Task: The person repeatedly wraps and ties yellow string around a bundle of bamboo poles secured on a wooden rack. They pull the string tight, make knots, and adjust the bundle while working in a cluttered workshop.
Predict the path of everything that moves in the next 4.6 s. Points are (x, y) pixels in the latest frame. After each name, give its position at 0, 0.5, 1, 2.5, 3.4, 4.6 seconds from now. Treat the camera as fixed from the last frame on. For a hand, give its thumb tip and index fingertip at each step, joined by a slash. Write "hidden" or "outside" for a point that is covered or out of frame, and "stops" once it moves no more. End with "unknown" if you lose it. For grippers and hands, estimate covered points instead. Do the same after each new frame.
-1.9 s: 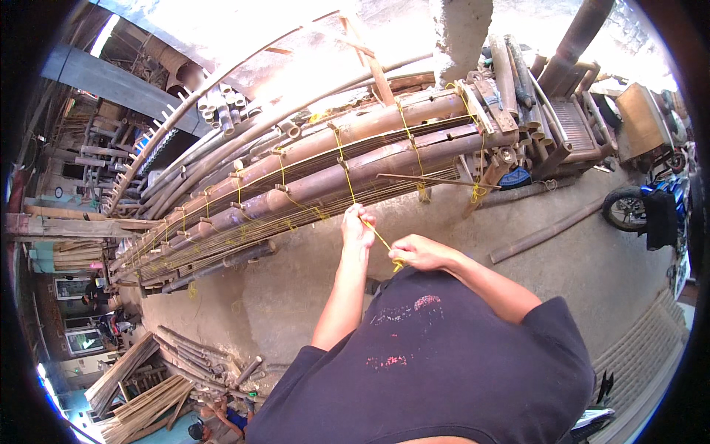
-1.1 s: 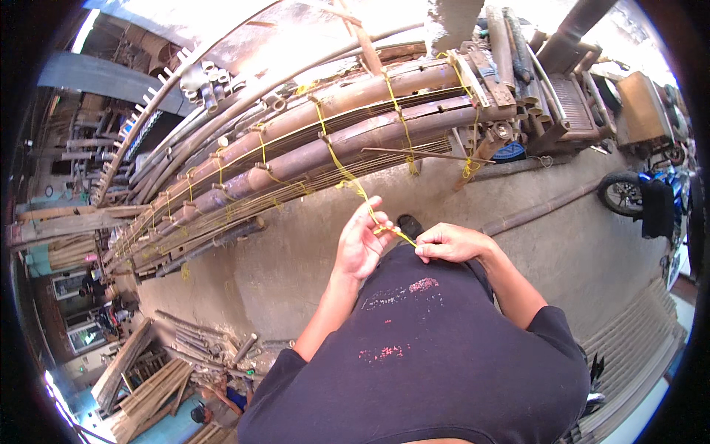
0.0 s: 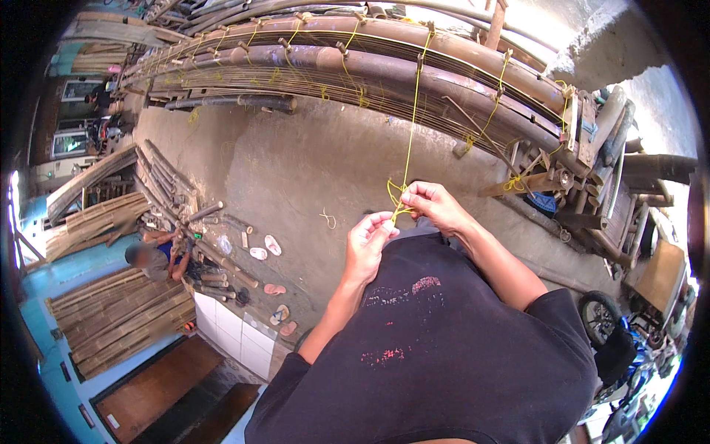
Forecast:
yellow string: (405, 178) (409, 218) (400, 244) (388, 179) hidden hidden
left hand: (389, 224)/(391, 216) (372, 280)/(370, 277) (374, 283)/(383, 283) (281, 308)/(285, 305) (222, 230)/(223, 230) (156, 174)/(157, 174)
right hand: (404, 197)/(404, 204) (414, 251)/(414, 252) (397, 370)/(393, 365) (234, 127)/(228, 126) (266, 148)/(278, 142) (183, 118)/(189, 113)

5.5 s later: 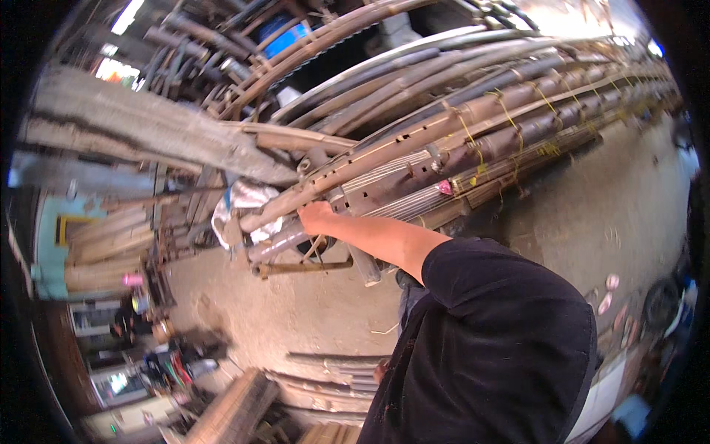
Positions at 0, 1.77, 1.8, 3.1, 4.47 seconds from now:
left hand: (381, 359)/(383, 362) (577, 125)/(568, 127) (576, 123)/(568, 129) (591, 151)/(591, 156) (642, 108)/(640, 111)
right hand: (308, 230)/(306, 213) (578, 295)/(575, 299) (582, 294)/(579, 298) (626, 116)/(624, 119) (662, 114)/(663, 115)

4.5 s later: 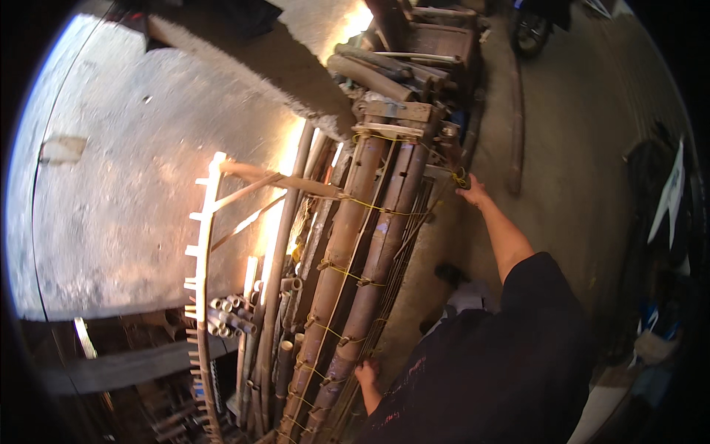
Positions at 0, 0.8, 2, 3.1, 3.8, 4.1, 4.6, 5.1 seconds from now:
left hand: (369, 358)/(371, 358) (499, 382)/(500, 378) (493, 417)/(493, 411) outside outside outside outside outside
right hand: (460, 192)/(468, 175) (457, 260)/(456, 253) (337, 399)/(331, 397) (361, 434)/(366, 428) outside outside outside outside

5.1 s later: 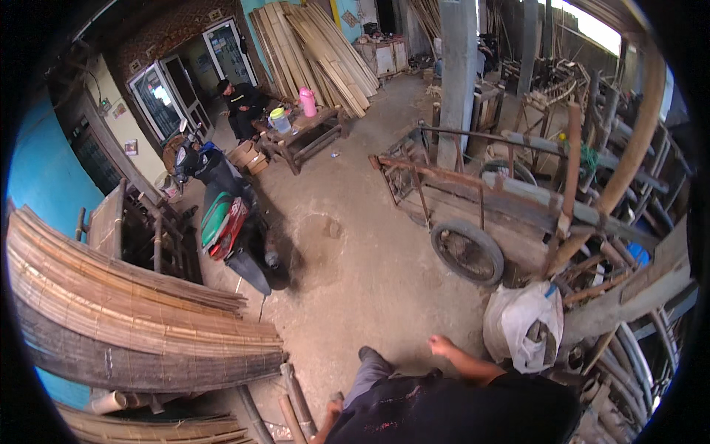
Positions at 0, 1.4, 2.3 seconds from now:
left hand: (343, 400)/(342, 400) (293, 215)/(294, 219) (256, 184)/(257, 186)
right hand: (427, 343)/(428, 345) (362, 191)/(363, 192) (284, 135)/(287, 137)

